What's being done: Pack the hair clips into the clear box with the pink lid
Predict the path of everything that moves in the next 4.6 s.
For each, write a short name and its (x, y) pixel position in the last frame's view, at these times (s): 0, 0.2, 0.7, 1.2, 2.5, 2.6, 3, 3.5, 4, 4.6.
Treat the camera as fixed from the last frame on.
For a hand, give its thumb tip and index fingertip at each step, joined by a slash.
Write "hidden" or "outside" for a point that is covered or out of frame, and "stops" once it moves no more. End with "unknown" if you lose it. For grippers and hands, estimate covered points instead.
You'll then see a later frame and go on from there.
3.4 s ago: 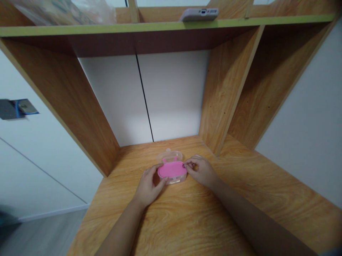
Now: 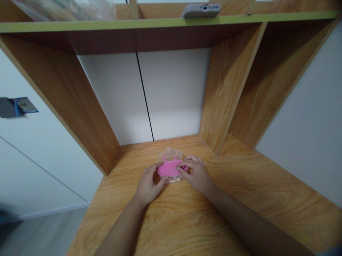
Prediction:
small pale ring-shaped hair clip: hidden hidden (202, 162) (199, 159) (182, 159) (182, 159) (179, 161) (178, 162) stops
right hand: (179, 168)/(177, 168) (179, 166)/(177, 167) (202, 158)/(203, 160) (200, 158)/(200, 160) (185, 161)/(184, 162) (184, 161)/(183, 162) (181, 162)/(179, 162) (180, 163)/(177, 161) (179, 165)/(176, 164) (180, 165)/(177, 164)

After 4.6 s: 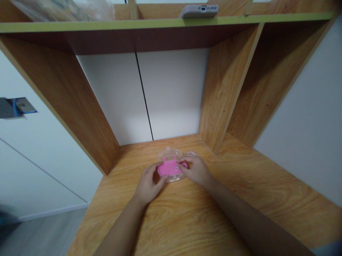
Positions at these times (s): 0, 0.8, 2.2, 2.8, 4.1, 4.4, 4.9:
small metallic hair clip: hidden hidden (204, 163) (189, 154) (173, 165) (171, 167) (171, 171)
right hand: (180, 165)/(176, 164) (181, 163)/(177, 163) (205, 164)/(205, 164) (189, 155)/(188, 155) (177, 168)/(171, 165) (176, 175)/(171, 167) (175, 176)/(171, 171)

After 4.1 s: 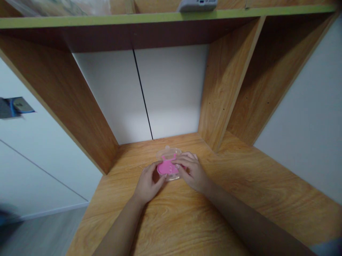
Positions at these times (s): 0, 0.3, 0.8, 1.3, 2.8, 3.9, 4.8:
small metallic hair clip: (173, 164) (170, 166) (170, 170) (171, 172) (170, 172) hidden hidden
left hand: (166, 175)/(163, 163) (166, 175)/(163, 163) (166, 175)/(163, 163) (166, 175)/(163, 163) (165, 175)/(157, 157) (168, 179)/(164, 160) (168, 179)/(164, 161)
right hand: (176, 167)/(170, 164) (175, 174)/(171, 165) (175, 175)/(170, 170) (175, 175)/(172, 173) (185, 155)/(181, 150) (181, 165)/(177, 160) (179, 167)/(175, 159)

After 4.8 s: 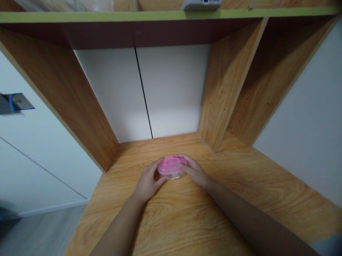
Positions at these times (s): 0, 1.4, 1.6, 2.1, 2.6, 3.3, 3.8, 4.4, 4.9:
clear oval box with pink lid: (172, 167) (173, 168) (173, 168) (173, 168) (173, 168) (173, 169) (172, 167) (173, 167) (176, 161)
left hand: (168, 177)/(164, 159) (172, 177)/(165, 161) (172, 177)/(165, 161) (172, 177)/(165, 161) (171, 178)/(165, 161) (171, 177)/(165, 161) (169, 177)/(164, 159) (169, 177)/(164, 159) (169, 177)/(158, 153)
right hand: (179, 165)/(175, 158) (176, 179)/(174, 162) (176, 179)/(174, 162) (175, 179)/(173, 162) (175, 179)/(173, 162) (175, 179)/(173, 162) (175, 179)/(174, 156) (175, 178)/(173, 157) (183, 169)/(177, 152)

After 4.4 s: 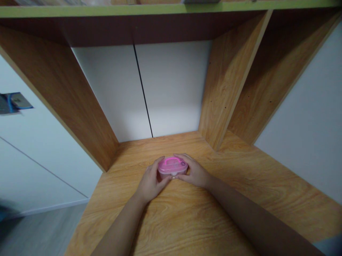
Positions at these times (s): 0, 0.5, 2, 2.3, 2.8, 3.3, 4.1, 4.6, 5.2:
clear oval box with pink lid: (173, 166) (176, 160) (204, 144) (204, 144) (206, 143) stops
left hand: (170, 176)/(164, 159) (170, 176)/(158, 153) (168, 176)/(162, 156) (168, 175)/(162, 156) (168, 175)/(162, 156) (167, 176)/(164, 158) (166, 175)/(166, 168) stops
right hand: (176, 178)/(174, 156) (183, 168)/(178, 151) (186, 159)/(185, 145) (187, 156)/(190, 143) unknown

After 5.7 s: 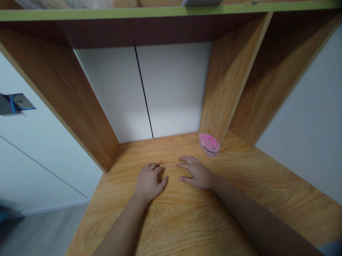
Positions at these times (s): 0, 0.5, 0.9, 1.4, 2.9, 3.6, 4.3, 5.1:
clear oval box with pink lid: (209, 144) (209, 144) (209, 144) (206, 141) (179, 156) (169, 167) stops
left hand: (166, 177)/(165, 170) (166, 177)/(165, 170) (166, 176)/(165, 170) (166, 177)/(165, 170) (166, 172)/(157, 155) (171, 177)/(161, 164) (171, 177)/(164, 166) (173, 176)/(162, 171)
right hand: (181, 180)/(177, 166) (181, 179)/(177, 166) (186, 165)/(181, 155) (205, 147)/(202, 138) (188, 161)/(185, 148) (181, 170)/(177, 165) (176, 172)/(178, 173) (173, 168)/(176, 171)

